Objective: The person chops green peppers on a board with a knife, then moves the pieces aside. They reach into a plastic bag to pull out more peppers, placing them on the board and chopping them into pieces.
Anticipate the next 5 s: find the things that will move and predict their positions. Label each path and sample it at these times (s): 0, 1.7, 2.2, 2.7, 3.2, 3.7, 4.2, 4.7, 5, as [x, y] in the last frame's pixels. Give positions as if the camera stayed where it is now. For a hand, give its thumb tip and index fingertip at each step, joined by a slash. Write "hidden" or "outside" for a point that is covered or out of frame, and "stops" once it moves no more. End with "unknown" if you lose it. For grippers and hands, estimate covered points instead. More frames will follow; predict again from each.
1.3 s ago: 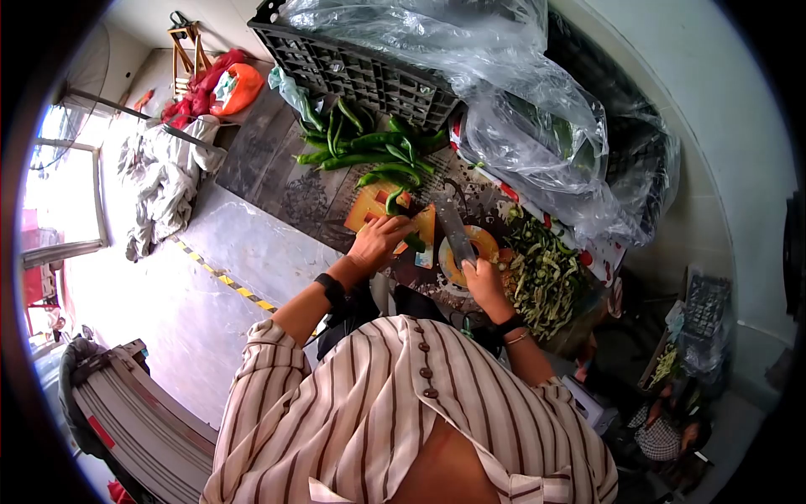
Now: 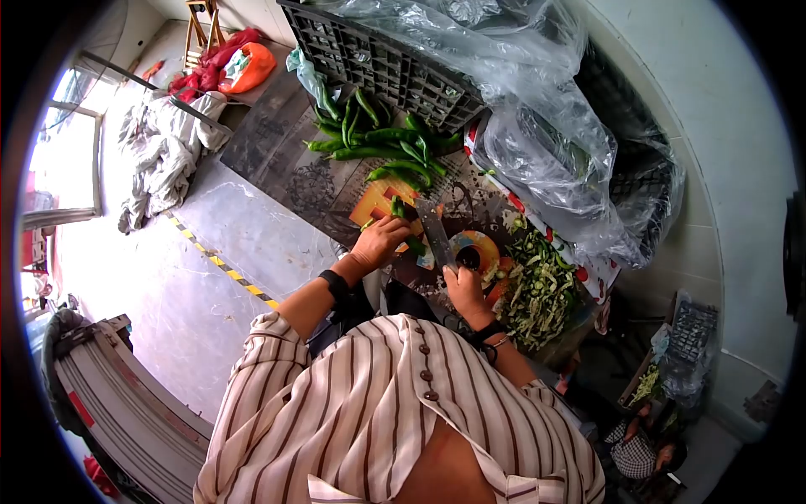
steel cleaver knife: [437, 238] [423, 234] [424, 232] [427, 231] [425, 229] [428, 222] [425, 217] [415, 203] [415, 202]
left hand: [400, 242]/[410, 230] [398, 243]/[407, 231] [401, 242]/[406, 232] [401, 245]/[405, 232] [398, 241]/[405, 233] [398, 240]/[405, 232] [400, 238]/[407, 231] [399, 238]/[404, 231] [398, 223]/[397, 214]
right hand: [445, 266]/[451, 276] [435, 261]/[435, 263] [433, 261]/[436, 265] [431, 260]/[438, 271] [429, 260]/[435, 268] [425, 255]/[427, 262] [421, 249]/[426, 261] [415, 239]/[420, 249] [414, 236]/[419, 244]

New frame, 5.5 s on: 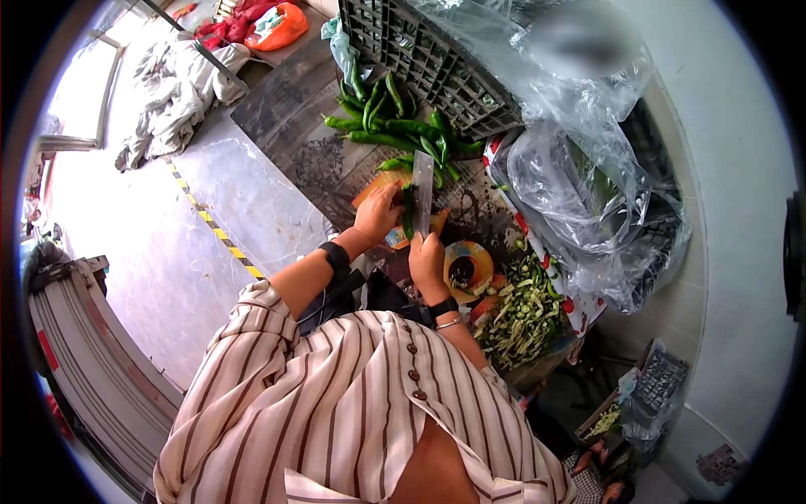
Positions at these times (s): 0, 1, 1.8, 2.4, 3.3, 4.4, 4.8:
steel cleaver knife: [423, 195] [414, 203] [405, 197] [404, 197] [399, 189] [388, 179] [390, 176]
long green pepper: [408, 213] [400, 213] [394, 209] [393, 209] [390, 203] stops
left hand: [401, 206]/[396, 196] [393, 184]/[392, 176] [380, 185]/[373, 182] [378, 184]/[372, 182] [375, 181]/[373, 179] [370, 175]/[364, 172] [370, 174]/[363, 173]
right hand: [415, 229]/[421, 236] [416, 234]/[422, 240] [414, 227]/[422, 233] [414, 225]/[420, 226] [411, 217]/[417, 213] [404, 206]/[409, 196] [402, 204]/[411, 201]

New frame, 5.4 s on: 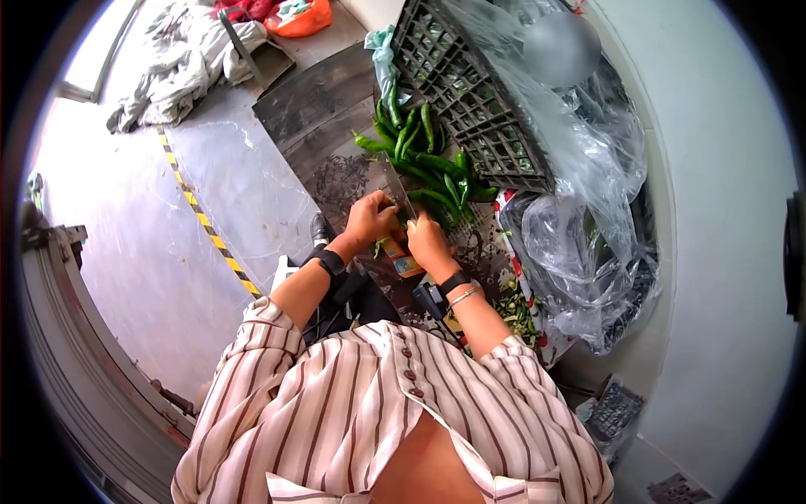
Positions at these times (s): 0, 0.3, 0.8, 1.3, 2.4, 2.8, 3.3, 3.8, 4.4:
steel cleaver knife: [399, 193] [424, 190] [438, 257] [444, 262] [435, 271] [434, 272] [428, 271] stops
long green pepper: [404, 227] [415, 239] [422, 248] [424, 251] [419, 252] [415, 246] stops
left hand: [394, 206]/[386, 202] [396, 209]/[389, 204] [397, 210]/[390, 206] [401, 210]/[395, 205] [414, 257]/[399, 263] [418, 259]/[405, 268] stops
right hand: [408, 220]/[416, 219] [432, 228]/[438, 233] [463, 290]/[467, 286] [473, 291]/[475, 289] [454, 304]/[459, 301] [447, 304]/[451, 304] [439, 303]/[445, 305] [438, 303]/[443, 305] [432, 301]/[439, 300]

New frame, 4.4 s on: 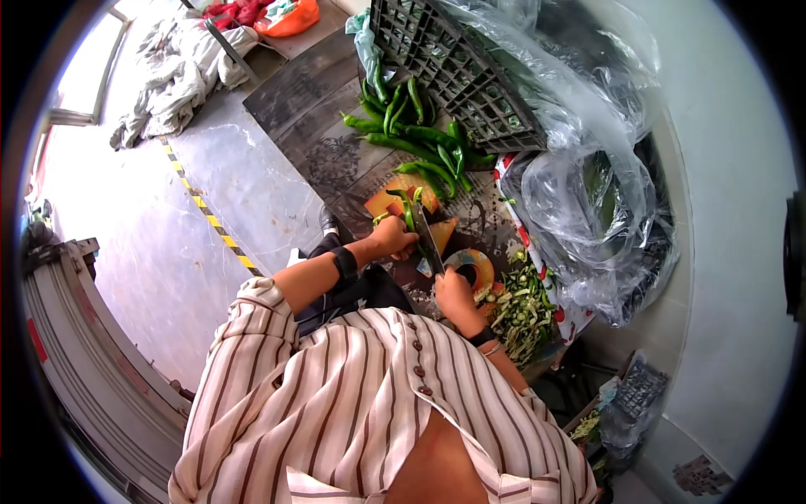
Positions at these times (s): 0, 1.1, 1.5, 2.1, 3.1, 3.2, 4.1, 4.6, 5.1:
steel cleaver knife: [427, 241] [437, 270] [457, 287] [454, 288] [476, 263] [478, 249] [458, 219] [507, 245] [485, 265]
long green pepper: [411, 217] [416, 215] [422, 226] [423, 235] [432, 249] [432, 248] [429, 252] [443, 255] [438, 253]
left hand: [417, 232]/[410, 245] [418, 232]/[410, 245] [413, 235]/[404, 238] [413, 216]/[435, 209] [411, 262]/[427, 223] [414, 264]/[427, 226] [419, 257]/[426, 242] [419, 258]/[431, 243] [424, 251]/[428, 240]
right hand: [436, 276]/[443, 275] [449, 302]/[455, 303] [467, 318]/[472, 317] [461, 319]/[465, 323] [471, 295]/[473, 306] [471, 283]/[471, 295] [453, 253]/[453, 260] [497, 272]/[493, 275] [477, 292]/[478, 304]

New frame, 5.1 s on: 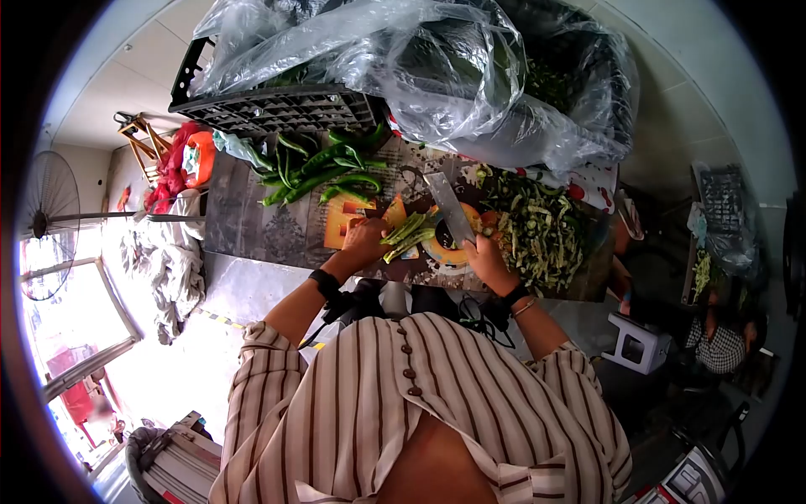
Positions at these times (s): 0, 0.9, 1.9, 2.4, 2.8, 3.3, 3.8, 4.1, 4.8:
steel cleaver knife: [450, 210] [455, 218] [489, 217] [479, 227] [474, 226] stops
long green pepper: [404, 234] [424, 237] [408, 233] [403, 233] [398, 232] [399, 231] [389, 228] [384, 231] [384, 238]
left hand: [389, 243]/[388, 231] [411, 262]/[417, 228] [395, 258]/[401, 241] [388, 243]/[394, 227] [390, 240]/[392, 217] [393, 240]/[396, 223] [387, 240]/[383, 224] [384, 242]/[379, 228] [380, 249]/[397, 234]
right hand: [462, 238]/[475, 247] [466, 247]/[474, 257] [491, 249]/[494, 261] [484, 256]/[489, 266] [481, 256]/[488, 267] [480, 251]/[484, 262] stops

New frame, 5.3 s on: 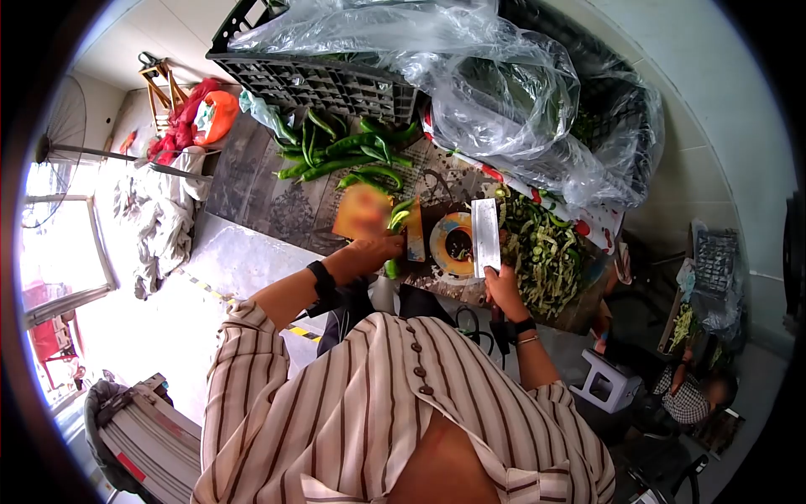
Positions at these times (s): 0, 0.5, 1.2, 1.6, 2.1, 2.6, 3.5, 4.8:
steel cleaver knife: [485, 236] [486, 236] [484, 236] [483, 235] [441, 219] [405, 216] [405, 214] [400, 211]
long green pepper: [393, 233] [386, 231] [380, 228] [381, 229] [380, 228] [374, 230] stops
left hand: [383, 252]/[399, 247] [386, 249]/[404, 235] [385, 243]/[388, 206] [387, 237]/[384, 210] [393, 238]/[400, 220] stops
right hand: [485, 265]/[486, 275] [485, 265]/[484, 274] [485, 264]/[489, 277] [484, 265]/[489, 273] [459, 248]/[467, 250] [434, 235]/[439, 232] [429, 229]/[436, 228] [428, 229]/[434, 228]

